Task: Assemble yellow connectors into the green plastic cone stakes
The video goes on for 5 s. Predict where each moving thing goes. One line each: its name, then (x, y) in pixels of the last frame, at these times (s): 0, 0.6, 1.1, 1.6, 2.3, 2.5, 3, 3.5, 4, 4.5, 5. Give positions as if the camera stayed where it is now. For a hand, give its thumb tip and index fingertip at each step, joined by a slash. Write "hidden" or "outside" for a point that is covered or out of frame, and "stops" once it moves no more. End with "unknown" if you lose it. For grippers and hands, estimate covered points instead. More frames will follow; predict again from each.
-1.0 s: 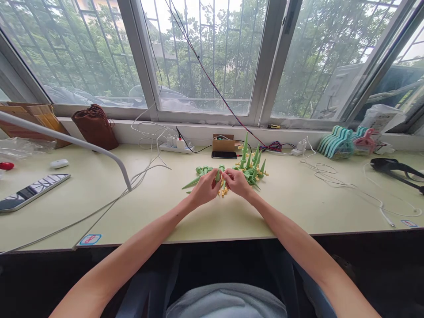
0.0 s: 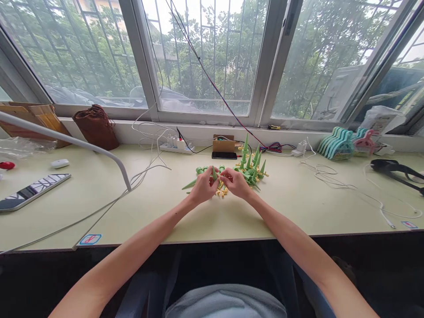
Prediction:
green plastic cone stake: (215, 176) (215, 175) (213, 176) (213, 176) (215, 177) (216, 177) (219, 183) (213, 173) (220, 184) stops
right hand: (220, 178)/(221, 178) (220, 177)/(222, 180) (219, 180)/(219, 180) (219, 180)/(224, 186) (220, 175)/(226, 185) (220, 175)/(226, 184) (219, 173)/(228, 182) (220, 172)/(224, 183) (220, 173)/(229, 187) (224, 168)/(230, 182) (222, 171)/(227, 182)

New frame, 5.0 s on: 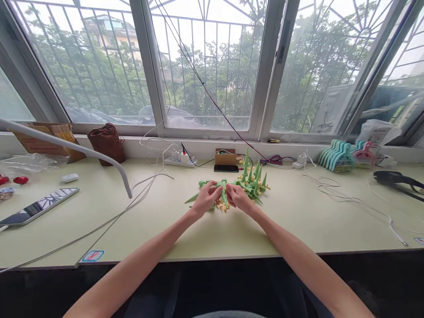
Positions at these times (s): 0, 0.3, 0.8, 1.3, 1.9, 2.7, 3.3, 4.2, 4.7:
left hand: (224, 187)/(220, 189) (227, 192)/(222, 191) (225, 196)/(226, 191) (223, 187)/(219, 187) (223, 185)/(223, 197) (224, 194)/(227, 193) (225, 185)/(222, 190) (229, 194)/(225, 186) (220, 181)/(220, 193)

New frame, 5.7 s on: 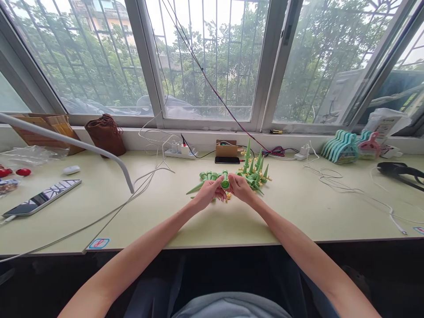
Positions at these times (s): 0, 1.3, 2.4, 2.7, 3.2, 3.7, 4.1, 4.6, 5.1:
left hand: (225, 176)/(227, 192) (229, 184)/(227, 180) (225, 179)/(220, 180) (228, 184)/(221, 183) (226, 187)/(224, 188) (223, 177)/(221, 180) (224, 175)/(226, 189) (229, 184)/(223, 189) (229, 185)/(223, 188)

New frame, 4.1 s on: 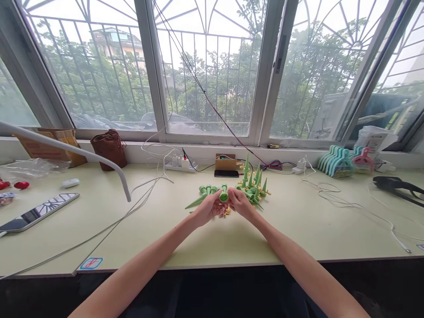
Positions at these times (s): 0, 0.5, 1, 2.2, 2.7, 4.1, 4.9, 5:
left hand: (224, 189)/(226, 203) (229, 198)/(223, 203) (229, 199)/(223, 202) (230, 204)/(230, 197) (222, 187)/(221, 203) (228, 200)/(221, 204) (226, 192)/(224, 201) (226, 192)/(224, 202)
right hand: (227, 190)/(230, 200) (227, 190)/(233, 203) (228, 188)/(234, 201) (226, 192)/(235, 202) (233, 182)/(237, 195) (226, 192)/(234, 204) (226, 195)/(234, 202) (225, 197)/(233, 203)

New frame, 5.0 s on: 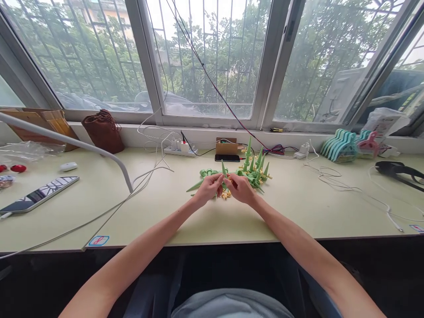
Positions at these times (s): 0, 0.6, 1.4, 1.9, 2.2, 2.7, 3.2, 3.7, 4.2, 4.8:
green plastic cone stake: (224, 172) (223, 174) (216, 170) stops
small yellow connector: hidden hidden hidden (222, 192) (223, 190) (223, 188) (225, 181) (227, 173) stops
left hand: (227, 176)/(225, 186) (226, 177)/(224, 188) (219, 169)/(218, 176) (221, 172)/(219, 179) (221, 173)/(218, 179) (226, 175)/(223, 178) stops
right hand: (225, 180)/(233, 186) (223, 185)/(229, 189) (224, 186)/(227, 186) (223, 195)/(223, 197) (225, 194)/(226, 197) (224, 191)/(225, 191) (225, 182)/(228, 183) (228, 174)/(226, 174) (227, 173)/(229, 176) (226, 174)/(229, 176)

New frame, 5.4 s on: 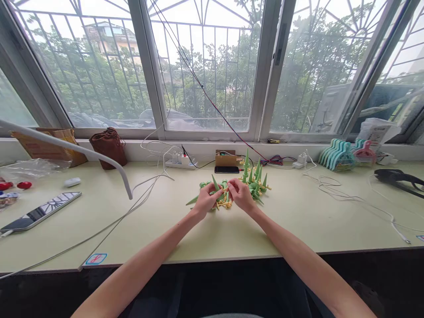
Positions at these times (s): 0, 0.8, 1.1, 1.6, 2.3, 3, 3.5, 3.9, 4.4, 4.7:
right hand: (228, 184)/(228, 187) (225, 187)/(225, 190) (225, 189)/(224, 188) (224, 189)/(226, 192) (225, 189)/(226, 192) (225, 188)/(227, 192) (226, 186)/(230, 195) (225, 189)/(230, 198) (225, 188)/(227, 193) (226, 188)/(230, 194)

